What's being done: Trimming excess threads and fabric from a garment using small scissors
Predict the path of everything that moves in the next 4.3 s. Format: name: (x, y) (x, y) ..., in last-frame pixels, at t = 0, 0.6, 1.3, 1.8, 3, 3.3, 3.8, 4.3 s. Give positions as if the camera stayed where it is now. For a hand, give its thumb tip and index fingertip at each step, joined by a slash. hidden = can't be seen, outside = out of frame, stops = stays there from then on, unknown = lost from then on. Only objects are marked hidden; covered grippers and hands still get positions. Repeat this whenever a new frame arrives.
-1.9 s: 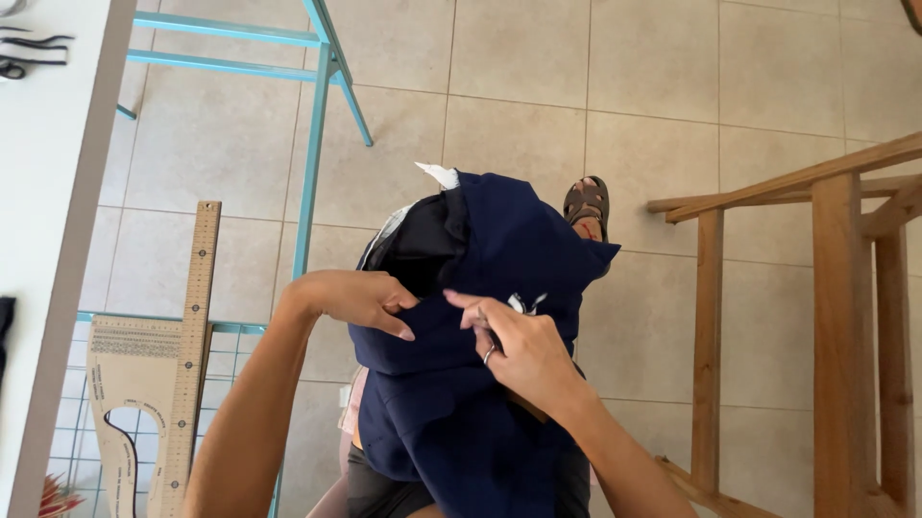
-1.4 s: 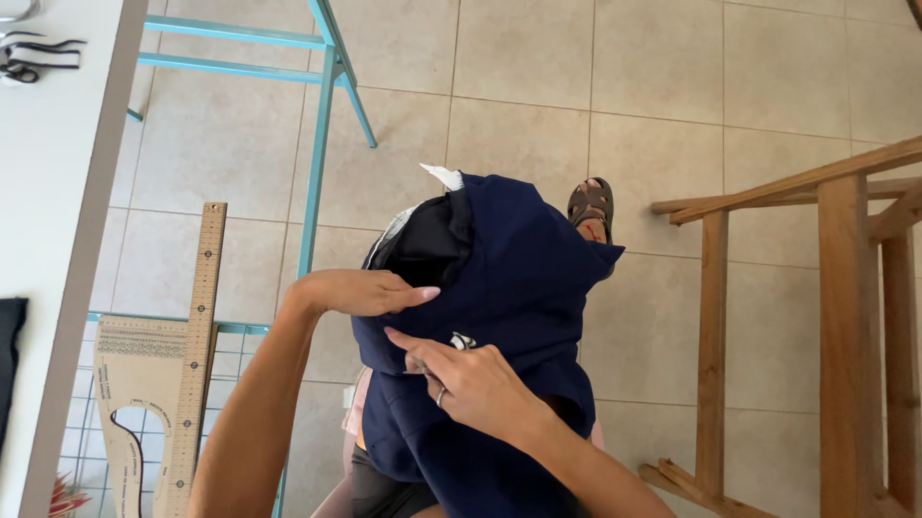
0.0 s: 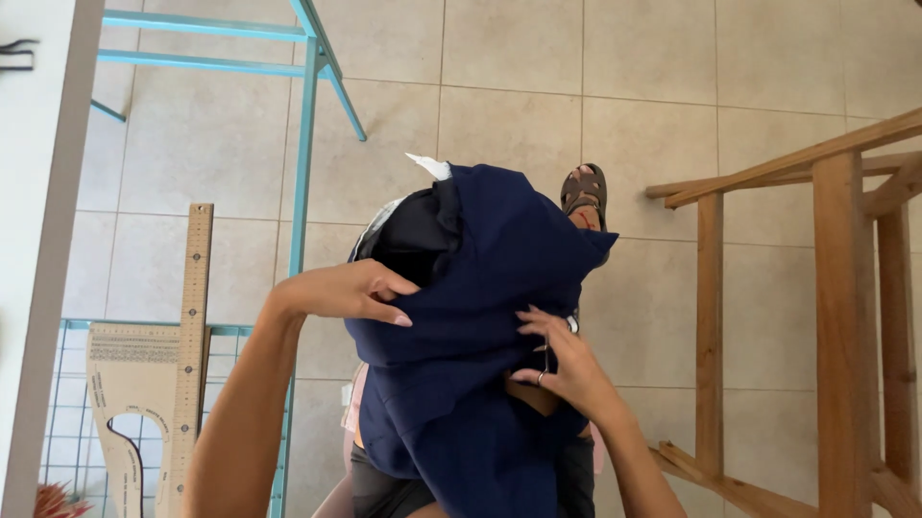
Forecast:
navy jacket body: (468, 317) (441, 295) (455, 283) (460, 284) (470, 276) (470, 309) (469, 317) (473, 321)
small metal scissors with ribbon: (546, 360) (573, 301) (536, 244) (514, 298) (488, 324) (490, 438) (459, 455) (448, 459)
left hand: (400, 317)/(423, 305) (299, 182)/(314, 163) (437, 392)/(469, 365) (458, 378)/(463, 346) (439, 182)/(405, 196) (435, 192)/(411, 198) (412, 209)/(400, 188) (478, 235)/(437, 254)
right hand: (515, 368)/(520, 329) (538, 286)/(541, 288) (505, 240)/(509, 242) (484, 282)/(502, 285) (477, 322)/(484, 320) (484, 452)/(486, 447) (470, 476)/(470, 469) (453, 475)/(456, 467)

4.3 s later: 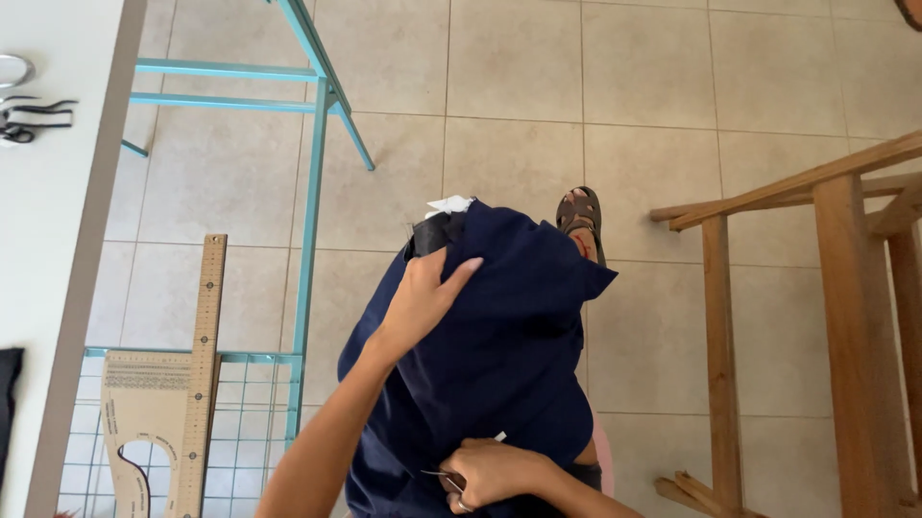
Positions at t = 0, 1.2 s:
navy jacket body: (475, 345) (489, 320)
small metal scissors with ribbon: (452, 486) (460, 354)
left hand: (479, 262)/(439, 281) (440, 324)/(445, 331)
right hand: (457, 503)/(461, 495) (431, 371)/(437, 362)

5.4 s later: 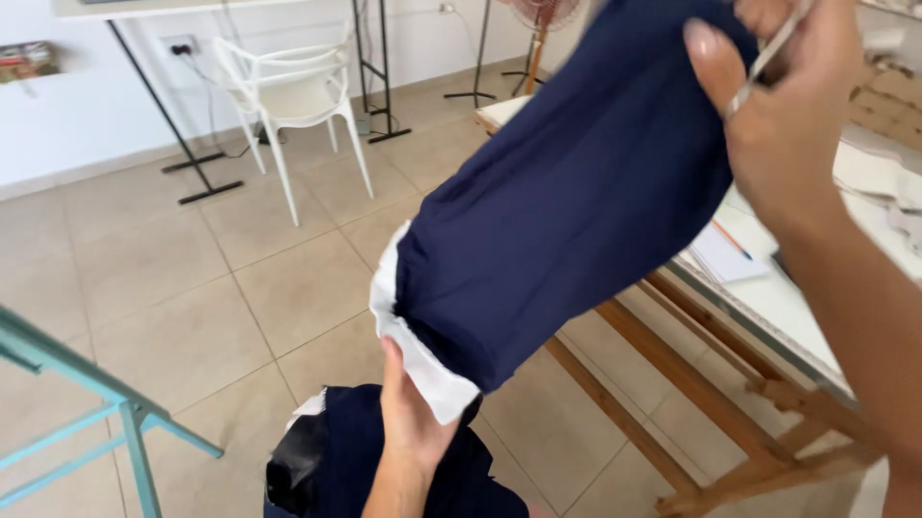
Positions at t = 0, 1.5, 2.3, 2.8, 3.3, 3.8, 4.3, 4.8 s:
navy jacket sleeve: (569, 216) (348, 320) (465, 176) (479, 185) (494, 193) (360, 515) (376, 515) (354, 485)
small metal scissors with ribbon: hidden (467, 469) hidden hidden hidden (514, 397) (529, 394) (524, 360)
left hand: (384, 339)/(430, 294) (315, 322)/(314, 309) (376, 343)/(373, 315) (390, 363)/(423, 347) (299, 353)/(296, 328) outside outside outside

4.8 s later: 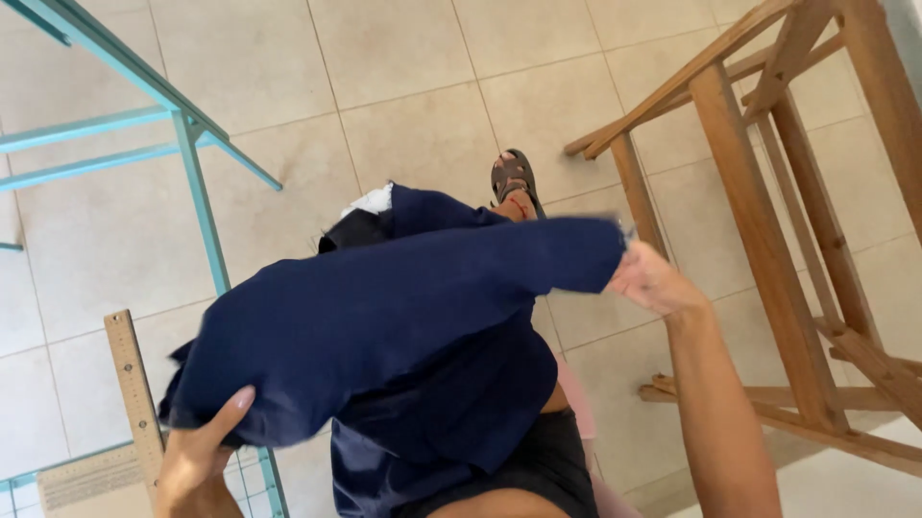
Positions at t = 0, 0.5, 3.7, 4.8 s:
navy jacket sleeve: (396, 309) (393, 312) (495, 279) (447, 348)
small metal scissors with ribbon: (631, 242) (644, 202) (807, 211) (631, 253)
left hand: (250, 389)/(222, 347) (211, 367)/(185, 331) (225, 280)/(298, 239) (292, 441)/(290, 395)
right hand: (614, 261)/(597, 246) (601, 208)/(597, 195) (755, 186)/(762, 151) (584, 246)/(574, 215)

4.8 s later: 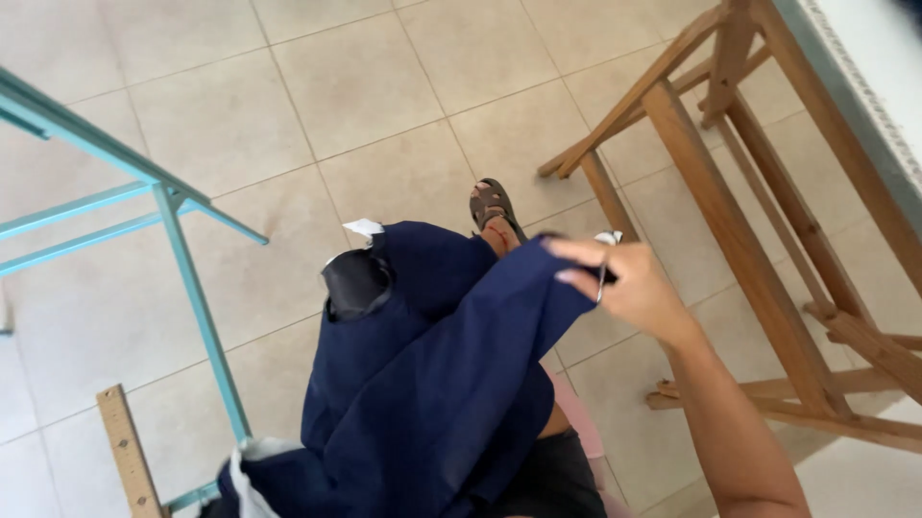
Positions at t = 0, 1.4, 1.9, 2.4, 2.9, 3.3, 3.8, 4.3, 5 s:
navy jacket sleeve: (439, 388) (437, 442) (463, 306) (438, 271) (369, 367) (391, 366) (399, 357) (385, 356) (395, 352)
small metal scissors with ribbon: (602, 276) (595, 450) (627, 181) (443, 200) (268, 219) (491, 414) (520, 381) (512, 410) (515, 404)
left hand: (297, 502)/(291, 454) (426, 403)/(441, 394) (368, 462)/(331, 415) outside (386, 455)/(377, 429) (410, 459)/(399, 431) (461, 451)/(437, 433) (410, 434)/(416, 430) (397, 419)/(407, 418)
right hand: (558, 274)/(544, 246) (546, 403)/(542, 407) (584, 152)/(602, 158) unknown

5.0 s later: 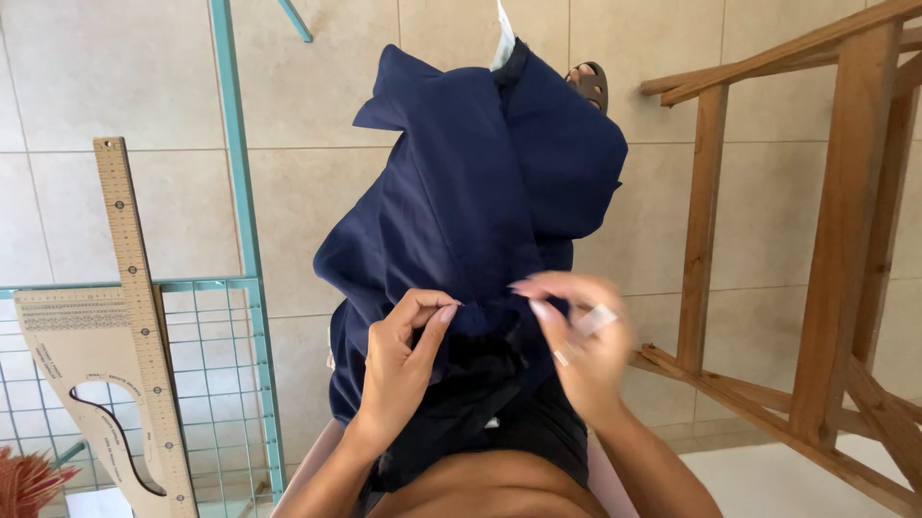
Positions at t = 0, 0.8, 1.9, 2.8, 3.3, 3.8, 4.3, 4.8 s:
small metal scissors with ribbon: (576, 338) hidden (516, 378) (523, 379) (526, 377) (518, 374) (565, 372) (558, 365)
left hand: (449, 307)/(458, 309) (461, 314)/(470, 311) (475, 327)/(480, 321) (476, 337)/(472, 326) (480, 335)/(472, 327) (477, 342)/(465, 336) (481, 344)/(483, 330) (491, 354)/(492, 351)

